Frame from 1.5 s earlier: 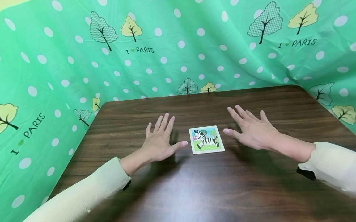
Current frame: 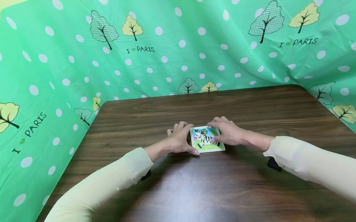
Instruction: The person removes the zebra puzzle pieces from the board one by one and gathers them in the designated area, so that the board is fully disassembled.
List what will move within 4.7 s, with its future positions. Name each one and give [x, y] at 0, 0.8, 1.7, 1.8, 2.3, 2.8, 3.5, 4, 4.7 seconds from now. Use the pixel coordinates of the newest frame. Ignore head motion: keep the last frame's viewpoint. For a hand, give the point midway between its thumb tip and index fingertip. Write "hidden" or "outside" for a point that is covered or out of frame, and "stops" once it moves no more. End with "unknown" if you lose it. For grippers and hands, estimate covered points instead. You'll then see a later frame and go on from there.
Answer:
blue and green tree corner puzzle piece: [215, 131] [215, 131] [215, 131] [215, 131] [215, 131] [214, 130] [214, 130] [215, 130] [223, 125]
right hand: [215, 134] [218, 134] [220, 138] [220, 136] [219, 133] [218, 132] [218, 131] [219, 131] [229, 127]

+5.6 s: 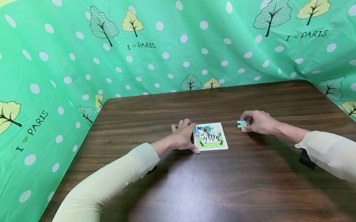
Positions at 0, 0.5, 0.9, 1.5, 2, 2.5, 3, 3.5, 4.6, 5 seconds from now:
blue edge puzzle piece with dark green bush: [209, 129] [209, 129] [209, 129] [208, 129] [208, 128] [207, 127] [211, 124] [249, 119] [259, 122] [259, 122]
right hand: [248, 126] [230, 123] [215, 128] [214, 130] [214, 130] [213, 129] [218, 126] [256, 120] [223, 121] [208, 127]

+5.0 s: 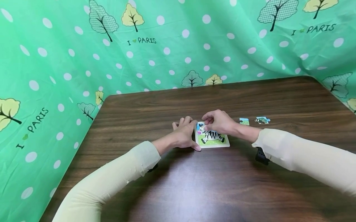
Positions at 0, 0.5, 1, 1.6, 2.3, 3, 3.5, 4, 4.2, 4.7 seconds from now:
blue corner puzzle piece with zebra ear: [201, 127] [201, 127] [201, 127] [201, 127] [201, 126] [201, 125] [202, 124] [225, 118] [251, 114] [277, 117]
right hand: [210, 125] [209, 125] [208, 126] [210, 126] [209, 127] [210, 126] [210, 123] [235, 118] [261, 113] [287, 116]

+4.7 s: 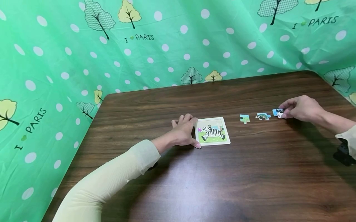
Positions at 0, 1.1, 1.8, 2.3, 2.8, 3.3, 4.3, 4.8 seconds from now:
zebra rump and tail puzzle piece: [221, 129] [221, 129] [218, 128] [218, 128] [218, 128] [221, 127] [244, 125] [242, 127]
right hand: [288, 112] [222, 130] [222, 131] [221, 131] [221, 131] [225, 131] [250, 127] [243, 125]

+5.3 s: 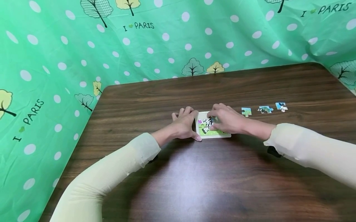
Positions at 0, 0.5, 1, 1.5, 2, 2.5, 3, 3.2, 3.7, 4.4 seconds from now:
zebra striped body puzzle piece: [211, 122] [212, 122] [213, 122] [246, 114] [266, 121] stops
pink zebra muzzle puzzle piece: [203, 123] [203, 123] [203, 123] [203, 123] [203, 123] [203, 123] [205, 124] [206, 123] [207, 124] [272, 113]
right hand: [215, 123] [214, 123] [217, 122] [252, 115] [269, 120] [215, 122] [210, 127] [210, 128] [211, 129] [275, 113]

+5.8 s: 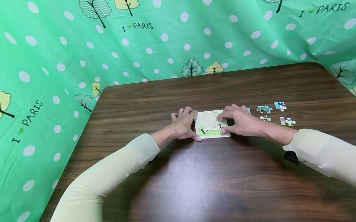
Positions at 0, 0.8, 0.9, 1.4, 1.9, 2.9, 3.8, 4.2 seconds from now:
green corner puzzle piece with hind hoof: [222, 129] [223, 128] [223, 128] [223, 129] [223, 126] [249, 130] hidden hidden
right hand: [225, 127] [226, 132] [226, 132] [226, 132] [225, 130] [252, 132] [221, 132] [220, 136]

